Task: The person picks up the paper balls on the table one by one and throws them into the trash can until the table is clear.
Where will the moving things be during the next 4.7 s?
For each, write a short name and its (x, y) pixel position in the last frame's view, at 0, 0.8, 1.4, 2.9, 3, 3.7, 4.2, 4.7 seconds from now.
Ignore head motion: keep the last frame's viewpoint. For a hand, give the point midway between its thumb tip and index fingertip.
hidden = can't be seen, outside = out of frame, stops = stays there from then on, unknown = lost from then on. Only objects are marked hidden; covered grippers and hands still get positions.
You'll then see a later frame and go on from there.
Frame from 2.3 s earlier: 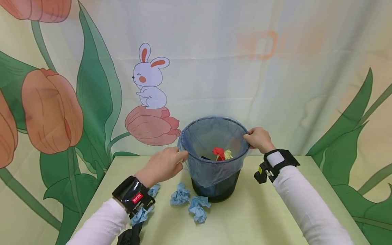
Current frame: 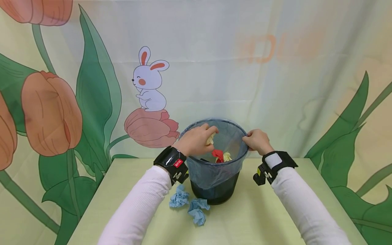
left hand: (209, 138) (207, 136) (205, 140) (204, 192) (204, 195) (202, 205) (201, 206) (199, 207)

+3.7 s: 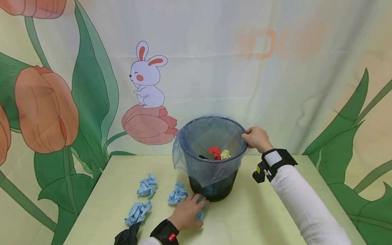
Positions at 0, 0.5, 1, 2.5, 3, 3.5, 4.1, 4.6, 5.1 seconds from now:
blue crumpled paper ball: (200, 213) (199, 213) (199, 211) (196, 209) (191, 198) (185, 182) (191, 162) (206, 154) (212, 146)
left hand: (201, 202) (199, 203) (197, 204) (194, 203) (189, 192) (184, 178) (189, 160) (204, 154) (209, 147)

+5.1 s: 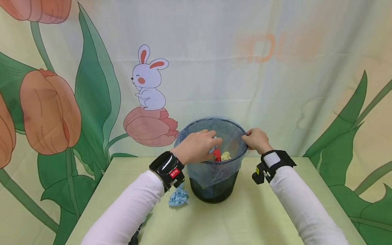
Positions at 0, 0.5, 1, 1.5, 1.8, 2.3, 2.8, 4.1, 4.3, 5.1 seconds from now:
blue crumpled paper ball: (212, 147) (213, 142) (213, 139) (212, 140) (210, 141) (202, 156) stops
left hand: (209, 148) (209, 144) (209, 142) (209, 141) (209, 139) (207, 138) (202, 138) (188, 186) (188, 193) (162, 211)

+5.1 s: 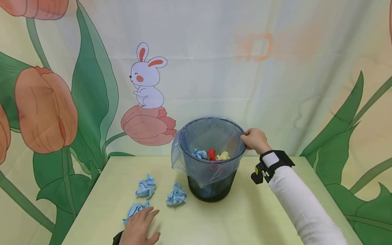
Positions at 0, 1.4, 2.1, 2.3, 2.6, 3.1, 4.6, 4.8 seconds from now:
black crumpled paper ball: (118, 239) hidden (127, 227) (130, 221) (134, 208) (148, 186) (186, 139) (189, 135)

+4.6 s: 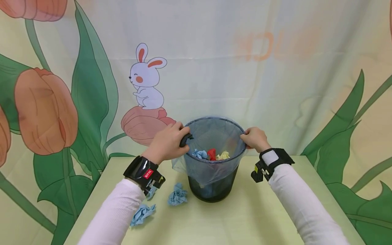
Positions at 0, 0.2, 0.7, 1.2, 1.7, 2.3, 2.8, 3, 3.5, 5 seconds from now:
black crumpled paper ball: (186, 140) (189, 136) (201, 132) (208, 131) (213, 132) (212, 133) (209, 156) hidden hidden hidden
left hand: (184, 138) (188, 135) (197, 132) (204, 132) (208, 133) (210, 134) (209, 135) (207, 135) (193, 131) (178, 168)

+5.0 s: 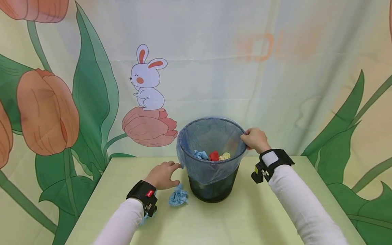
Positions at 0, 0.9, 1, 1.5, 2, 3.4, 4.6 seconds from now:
blue crumpled paper ball: (178, 197) (178, 197) (178, 197) (181, 195) (181, 200) (161, 178) (163, 145)
left hand: (178, 168) (185, 186) (185, 187) (184, 192) (180, 193) (163, 172) (167, 143)

